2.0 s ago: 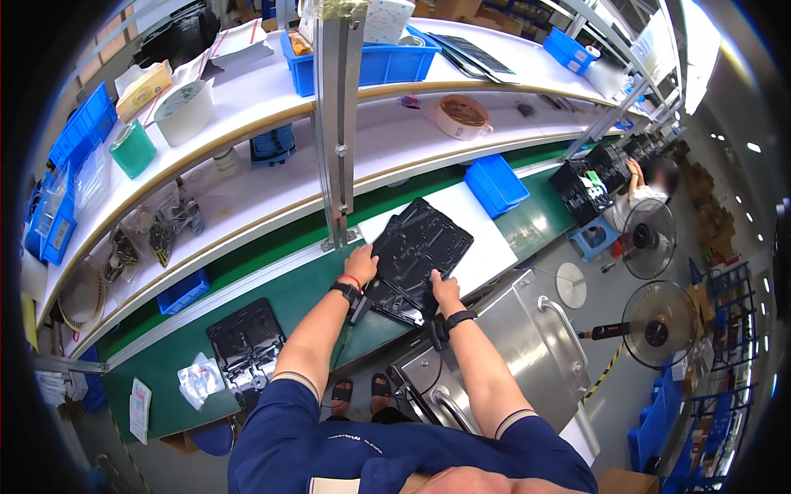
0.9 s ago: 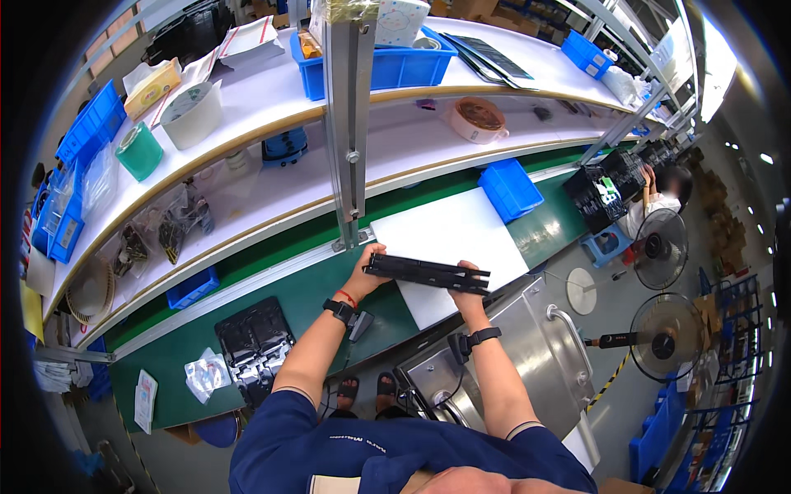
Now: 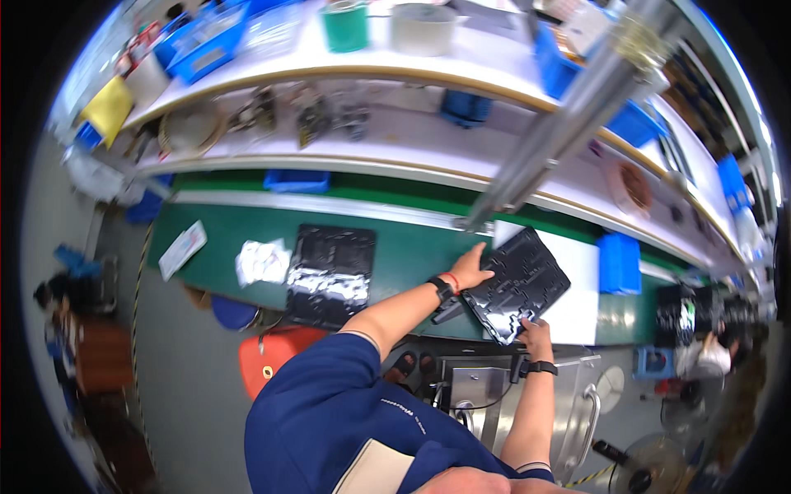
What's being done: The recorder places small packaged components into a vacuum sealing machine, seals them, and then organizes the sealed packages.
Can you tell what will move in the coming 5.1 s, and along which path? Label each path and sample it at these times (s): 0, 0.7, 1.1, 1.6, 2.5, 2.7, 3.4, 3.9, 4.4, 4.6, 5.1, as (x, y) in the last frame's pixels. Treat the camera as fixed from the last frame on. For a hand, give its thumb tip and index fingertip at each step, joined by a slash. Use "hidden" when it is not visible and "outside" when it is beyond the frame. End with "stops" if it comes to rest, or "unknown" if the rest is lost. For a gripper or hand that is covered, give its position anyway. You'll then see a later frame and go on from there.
stack of black plastic trays: (517, 284) (449, 276) (449, 276) (449, 276) hidden hidden hidden hidden hidden hidden hidden
black plastic tray: (331, 274) (341, 275) (332, 274) (515, 299) (513, 284) (518, 287) (512, 277) (499, 278) stops
blue and black phone battery: hidden hidden hidden (320, 255) (320, 255) (320, 255) (320, 255) (320, 255) (322, 252) (305, 250) (264, 245)
left hand: (491, 275)/(483, 243) (310, 292)/(304, 287) (305, 287)/(300, 276) (379, 302)/(386, 291) (310, 287)/(312, 283) (312, 286)/(314, 283) (285, 290)/(286, 286) (275, 275)/(272, 267) (291, 274)/(292, 270) (306, 276)/(309, 263) (287, 268)/(296, 259)
right hand: (524, 320)/(526, 320) (385, 310)/(397, 299) (366, 306)/(377, 306) (531, 339)/(550, 335) (511, 334)/(535, 323) (514, 338)/(538, 326) (474, 323)/(486, 288) (361, 275)/(369, 262) (333, 262)/(346, 256) (317, 251)/(325, 252) (305, 260)/(308, 256)

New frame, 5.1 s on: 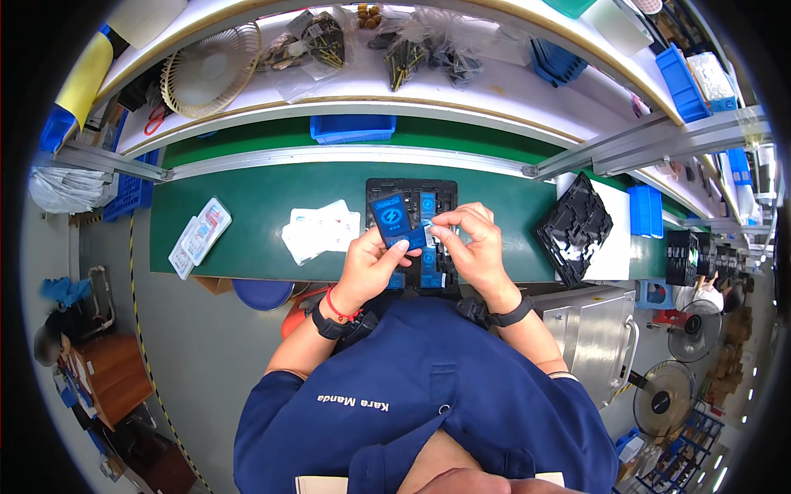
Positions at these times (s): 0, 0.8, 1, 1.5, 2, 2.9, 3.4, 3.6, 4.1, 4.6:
blue and black phone battery: (395, 222) (397, 232) (405, 231) (417, 226) (421, 228) (399, 245) (405, 219) (410, 219) (463, 231) (492, 228)
clear printed plastic pouch: hidden hidden hidden (336, 229) (307, 220) (400, 240) (393, 210) (400, 210) (461, 220) (492, 223)
left hand: (404, 242)/(410, 229) (407, 251)/(411, 239) (389, 258)/(387, 232) (334, 243)/(332, 240) (304, 217)/(313, 219) (374, 222)/(397, 225) (350, 193)/(379, 172) (358, 193)/(389, 174) (408, 220)/(406, 197) (334, 257)/(333, 245)
right hand: (434, 232)/(439, 226) (421, 224)/(469, 166) (430, 218)/(466, 172) (444, 215)/(478, 176) (447, 214)/(482, 176) (433, 227)/(479, 179) (423, 244)/(428, 236) (425, 238)/(448, 222) (472, 226)/(473, 223) (443, 217)/(448, 202)

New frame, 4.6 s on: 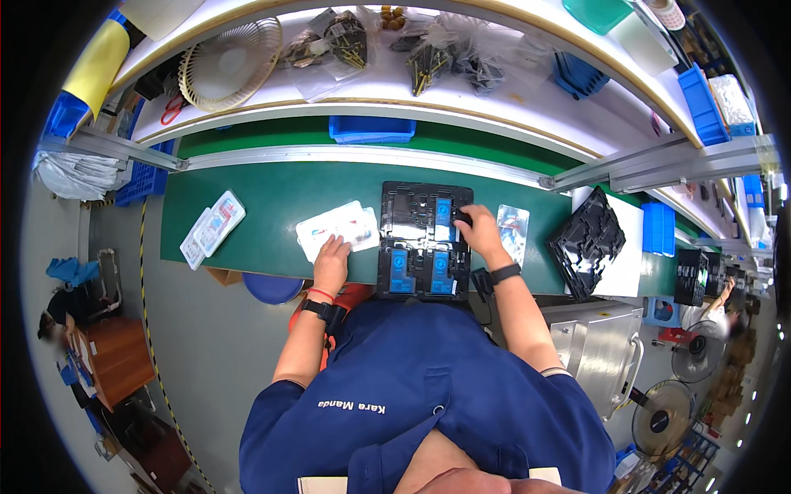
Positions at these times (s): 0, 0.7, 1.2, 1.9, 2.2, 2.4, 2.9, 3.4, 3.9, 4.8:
blue and black phone battery: (442, 216) (424, 232) (408, 223) (384, 211) (388, 221) (395, 229) (385, 217) (394, 226) stops
left hand: (347, 257)/(346, 244) (421, 256)/(426, 244) (416, 241)/(422, 237) (401, 229)/(409, 222) (404, 236)/(410, 228) (409, 240)/(415, 238) (403, 235)/(410, 231) (408, 243)/(414, 240) stops
right hand: (458, 224)/(464, 209) (430, 222)/(431, 210) (440, 237)/(445, 233) (444, 233)/(447, 229) (436, 233)/(437, 230) (438, 236)/(442, 238) (439, 228)/(445, 226) (436, 233)/(437, 227) stops

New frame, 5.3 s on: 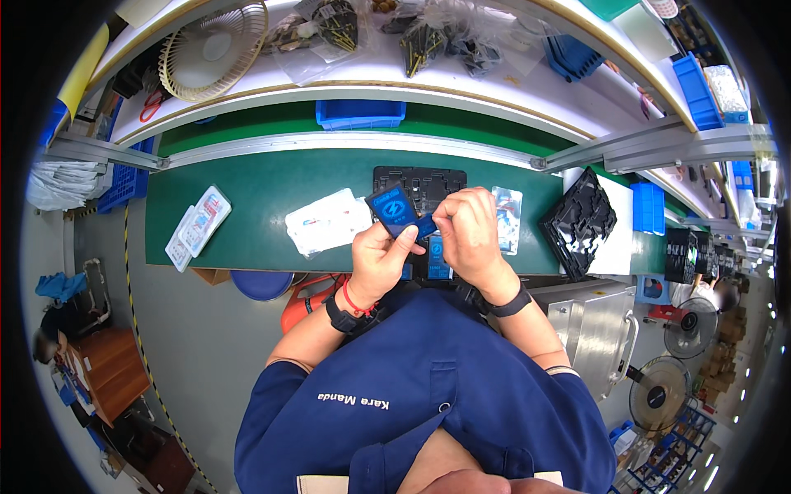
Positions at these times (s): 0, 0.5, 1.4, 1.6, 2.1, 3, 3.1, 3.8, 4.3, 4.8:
blue and black phone battery: (398, 212) (401, 205) (442, 218) (445, 218) (444, 211) (431, 228) (418, 209) (436, 198) (463, 220) (518, 222)
clear printed plastic pouch: hidden hidden (341, 221) (326, 219) (375, 211) (429, 221) (411, 198) (427, 185) (460, 207) (518, 217)
left hand: (413, 232)/(419, 227) (412, 222)/(419, 217) (344, 236)/(339, 238) (326, 217)/(328, 220) (363, 220)/(357, 219) (405, 218)/(423, 211) (372, 194)/(404, 179) (377, 177)/(405, 154) (430, 202)/(439, 183) (368, 248)/(360, 218)
right hand: (440, 218)/(444, 215) (478, 203)/(510, 176) (459, 209)/(502, 167) (461, 208)/(506, 168) (462, 203)/(516, 156) (454, 220)/(484, 184) (464, 228)/(483, 202) (433, 222)/(467, 202) (470, 218)/(471, 214) (453, 243)/(456, 231)

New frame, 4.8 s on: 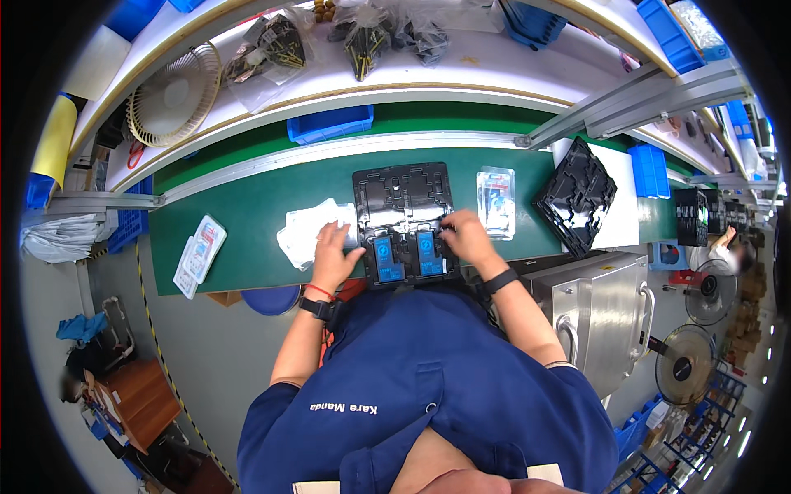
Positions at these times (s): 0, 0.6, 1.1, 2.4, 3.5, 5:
blue and black phone battery: (428, 253) (425, 245) (392, 219) (373, 207) (422, 223) (401, 221)
clear printed plastic pouch: hidden hidden hidden hidden (336, 229) (388, 251)
left hand: (360, 253)/(347, 224) (411, 269)/(411, 233) (400, 230)/(407, 217) (379, 212)/(389, 205) (331, 237)/(326, 240) (381, 241)/(388, 239)
right hand: (444, 236)/(446, 223) (425, 232)/(431, 222) (427, 225)/(431, 221) (452, 224)/(457, 225) (435, 210)/(471, 162) (424, 208)/(470, 160)

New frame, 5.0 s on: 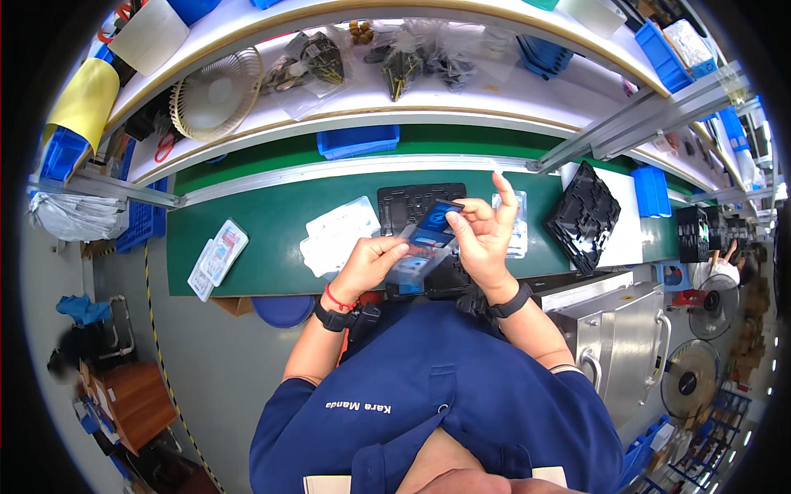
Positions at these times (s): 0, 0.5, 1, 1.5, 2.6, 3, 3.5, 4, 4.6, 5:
blue and black phone battery: (434, 227) (416, 212) (451, 218) (485, 234) (506, 229) stops
clear printed plastic pouch: (415, 258) (407, 199) (443, 203) (483, 224) (507, 223) stops
steel vacuum sealer lid: (612, 343) (612, 343) (612, 343) (612, 343) (632, 423) (594, 442) stops
bunch of sealed battery packages: hidden hidden hidden hidden (563, 343) (563, 343) (558, 345) (554, 352) (558, 352) (566, 320)
left hand: (408, 250)/(414, 250) (369, 196)/(393, 173) (403, 196)/(429, 180) (475, 237)/(475, 206) (557, 312)/(561, 300) (553, 311)/(560, 293) (554, 318)/(559, 300) (565, 334)/(563, 325) (572, 352)/(562, 348) (575, 319)/(574, 314)
right hand: (452, 217)/(494, 176) (453, 247)/(459, 237) (461, 240)/(485, 229) (514, 261)/(530, 246) (578, 451)/(580, 464) (549, 460)/(548, 472) (544, 361)/(548, 363) (561, 378)/(568, 392) (566, 354)/(569, 364) (609, 356)/(606, 352)

